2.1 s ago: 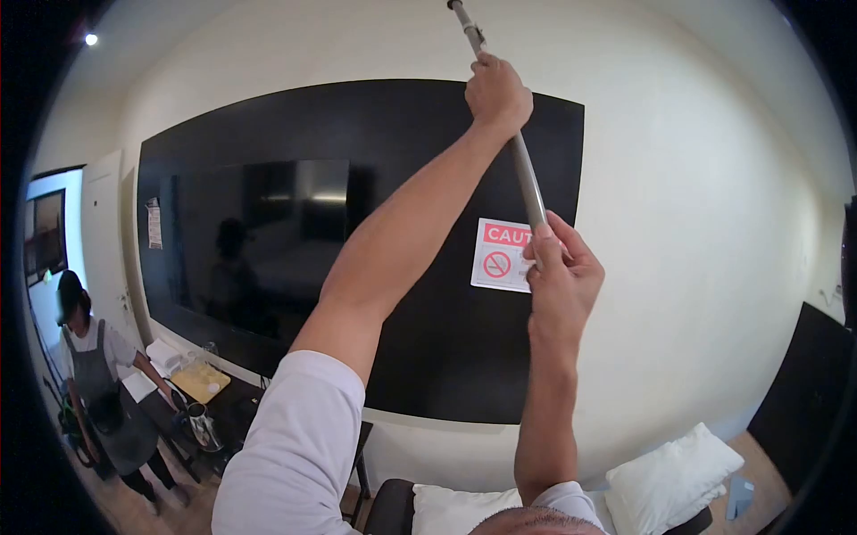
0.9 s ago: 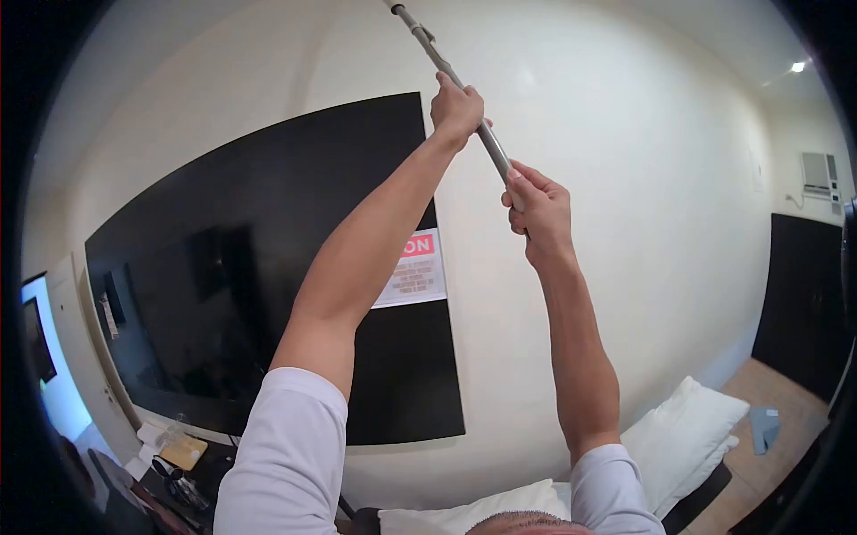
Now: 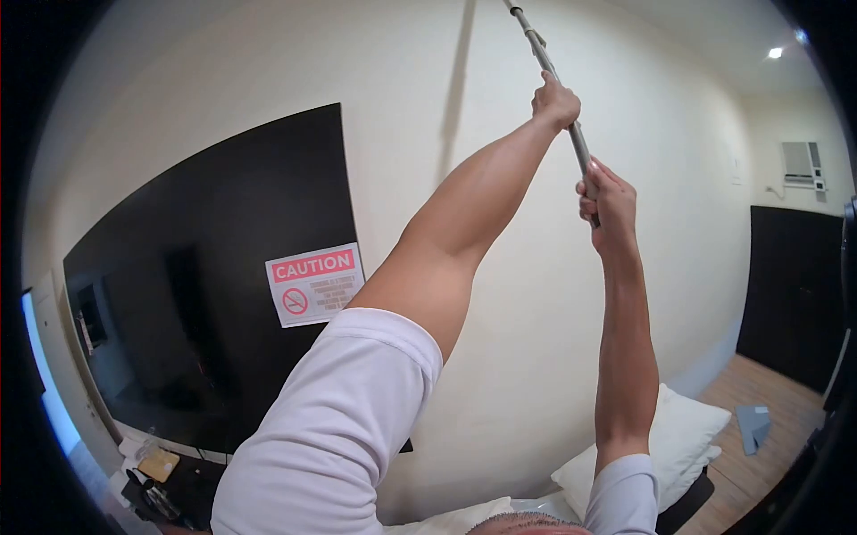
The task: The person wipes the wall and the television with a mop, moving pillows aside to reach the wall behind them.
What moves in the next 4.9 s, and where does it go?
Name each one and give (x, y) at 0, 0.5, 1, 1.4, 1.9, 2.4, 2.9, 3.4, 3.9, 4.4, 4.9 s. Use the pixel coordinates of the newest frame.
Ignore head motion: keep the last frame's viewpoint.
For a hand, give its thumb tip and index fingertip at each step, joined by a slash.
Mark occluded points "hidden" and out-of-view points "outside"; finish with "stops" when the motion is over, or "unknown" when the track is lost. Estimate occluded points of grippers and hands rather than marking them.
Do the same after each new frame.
grey long-handled flat mop: (536, 44) (535, 36) (332, 40) (323, 134) (187, 95) (78, 198) (48, 237) hidden (40, 259) hidden hidden
left hand: (562, 88)/(541, 75) (562, 81)/(548, 76) (383, 85)/(383, 84) (225, 274)/(233, 259) (149, 352)/(156, 359) (96, 392)/(101, 387) (113, 463)/(117, 462) (123, 486)/(126, 487) (84, 401)/(87, 395) (98, 445)/(101, 443) unknown
right hand: (591, 160)/(583, 152) (583, 155)/(572, 146) (359, 189)/(367, 185) (338, 184)/(358, 165) (226, 195)/(236, 182) (104, 279)/(110, 276) (68, 305)/(76, 298) (59, 303)/(66, 299) (56, 306)/(61, 301) (55, 315)/(62, 310) (64, 287)/(67, 279)

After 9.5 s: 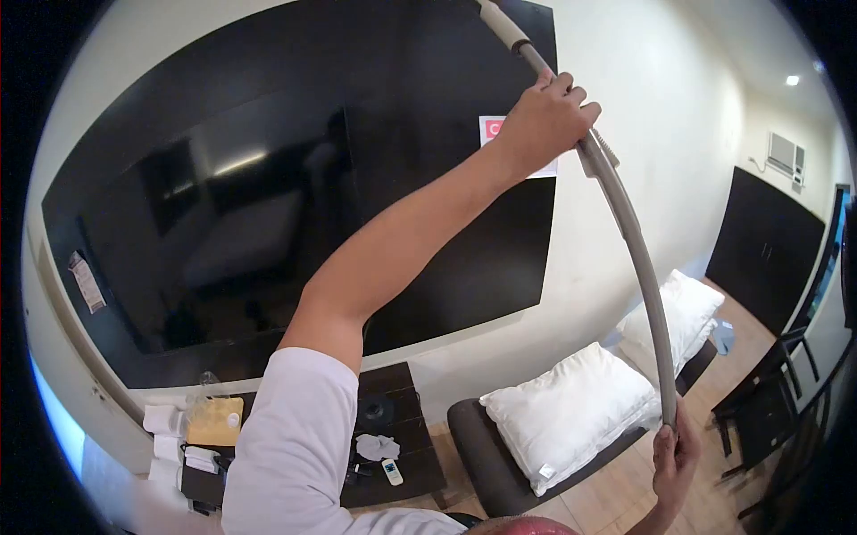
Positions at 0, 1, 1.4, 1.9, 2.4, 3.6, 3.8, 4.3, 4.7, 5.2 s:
grey long-handled flat mop: (587, 139) (541, 21) outside outside (515, 108) (531, 89) (425, 63) outside outside (264, 17)
left hand: (582, 118)/(579, 107) (545, 183)/(575, 128) (368, 223)/(367, 185) (458, 68)/(476, 15) (538, 167)/(549, 127) (602, 169)/(598, 132) (472, 129)/(484, 103) (305, 39)/outside (288, 27)/outside (311, 77)/(312, 28)
right hand: (666, 421)/(674, 394) (640, 243)/(639, 213) (551, 47)/(554, 36) (559, 166)/(557, 137) (634, 338)/(634, 308) (736, 446)/(745, 402) (648, 460)/(647, 414) (308, 122)/(330, 103) (288, 113)/(312, 95) (398, 207)/(410, 182)

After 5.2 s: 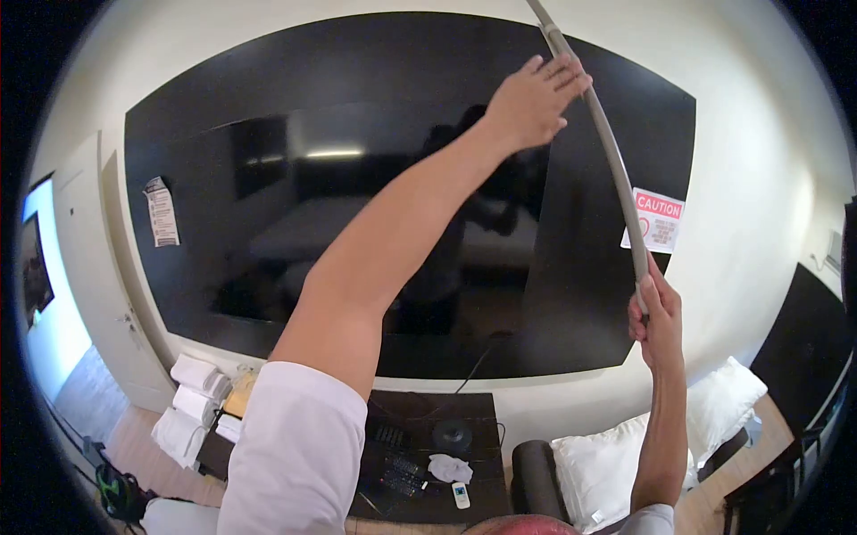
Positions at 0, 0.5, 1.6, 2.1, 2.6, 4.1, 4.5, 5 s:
grey long-handled flat mop: (554, 37) (671, 150) (623, 259) (373, 26) outside (535, 182) (620, 157) (362, 159)
left hand: (567, 116)/(591, 75) (715, 244)/(722, 210) (618, 236)/(582, 219) (452, 70)/(420, 62) (382, 36)/(390, 9) (636, 359)/(634, 318) (731, 351)/(724, 299) (451, 373)/(406, 318)
right hand: (649, 269)/(641, 248) (770, 384)/(764, 364) (648, 473)/(649, 447) (422, 340)/(420, 294) (342, 139)/(358, 119) (680, 514)/(667, 488) (762, 500)/(757, 470) outside/(508, 525)

